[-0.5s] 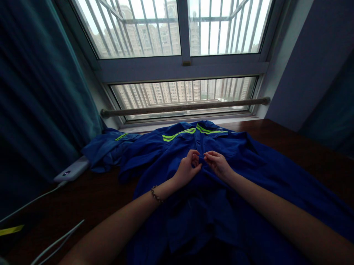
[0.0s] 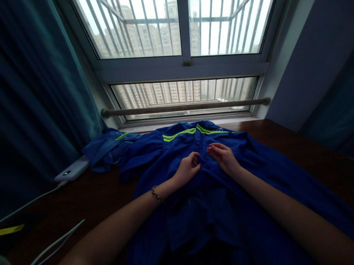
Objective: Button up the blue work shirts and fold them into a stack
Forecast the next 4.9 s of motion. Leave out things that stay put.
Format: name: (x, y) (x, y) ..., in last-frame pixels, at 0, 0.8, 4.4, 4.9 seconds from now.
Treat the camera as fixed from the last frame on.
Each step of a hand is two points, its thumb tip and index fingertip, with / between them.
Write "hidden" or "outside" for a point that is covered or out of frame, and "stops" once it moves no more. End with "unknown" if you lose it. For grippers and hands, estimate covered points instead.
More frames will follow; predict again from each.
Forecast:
dark blue work shirt with neon stripes: (204, 180) (201, 182) (197, 169) (196, 173)
left hand: (200, 165)/(201, 157) (196, 157)/(198, 147) (203, 169)/(202, 166) (205, 175)/(204, 172)
right hand: (212, 147)/(211, 146) (199, 164)/(196, 160) unknown

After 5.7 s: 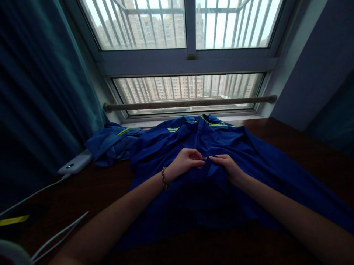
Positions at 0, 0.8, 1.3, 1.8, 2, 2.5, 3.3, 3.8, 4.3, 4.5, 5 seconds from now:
left hand: (207, 164)/(204, 161) (206, 166)/(205, 165) (209, 162)/(204, 166) (205, 160)/(202, 162) (205, 160)/(203, 160) (206, 159)/(204, 160) (196, 156)/(193, 155) (200, 164)/(199, 156) (203, 159)/(199, 158) (216, 186)/(221, 182) (215, 188)/(219, 187)
right hand: (210, 159)/(206, 160) (207, 165)/(208, 165) (205, 166)/(209, 165) (206, 165)/(209, 162) (205, 165)/(209, 162) (208, 161)/(207, 162) (202, 186)/(201, 170) (211, 178)/(204, 172) (220, 147)/(217, 155) (219, 149)/(214, 159) (218, 151)/(218, 153)

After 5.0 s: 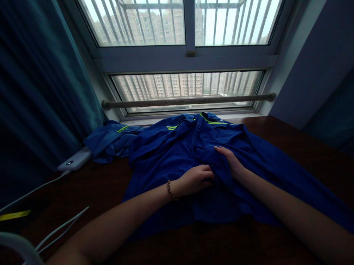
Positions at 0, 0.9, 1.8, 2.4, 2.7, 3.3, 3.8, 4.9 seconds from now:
left hand: (212, 184)/(216, 183) (206, 165)/(204, 164) (204, 160)/(202, 161) (204, 159)/(201, 162) (205, 161)/(205, 158) (202, 169)/(204, 171) (203, 169)/(210, 167) (203, 180)/(209, 180)
right hand: (216, 148)/(215, 150) (209, 157)/(208, 157) (209, 158)/(206, 159) (206, 164)/(203, 163) (206, 163)/(205, 163) (206, 163)/(208, 165) (207, 164)/(209, 165) (211, 172)/(209, 172)

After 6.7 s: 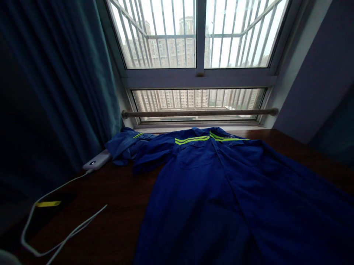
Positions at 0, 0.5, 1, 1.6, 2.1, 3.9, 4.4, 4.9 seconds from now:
dark blue work shirt with neon stripes: hidden (229, 189) (231, 188) (225, 184) (226, 184) (224, 184) (222, 184) (218, 183)

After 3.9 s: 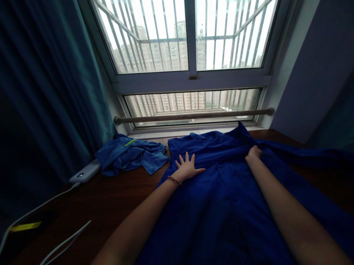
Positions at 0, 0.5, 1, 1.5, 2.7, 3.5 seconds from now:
left hand: (204, 169)/(194, 154) (161, 162)/(164, 154) (171, 140)/(171, 136) (167, 141)/(166, 141) (188, 147)/(182, 143) (186, 154)/(178, 149)

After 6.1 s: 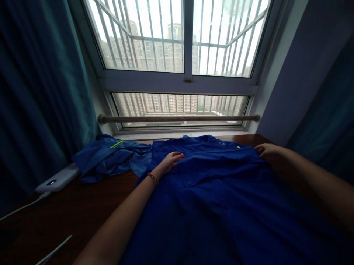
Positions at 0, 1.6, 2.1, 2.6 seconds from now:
left hand: (183, 155)/(183, 153) (177, 148)/(175, 145) (179, 151)/(177, 150) (187, 154)/(187, 153)
right hand: (258, 154)/(254, 150) (257, 134)/(258, 134) (255, 150)/(253, 151) (266, 160)/(264, 159)

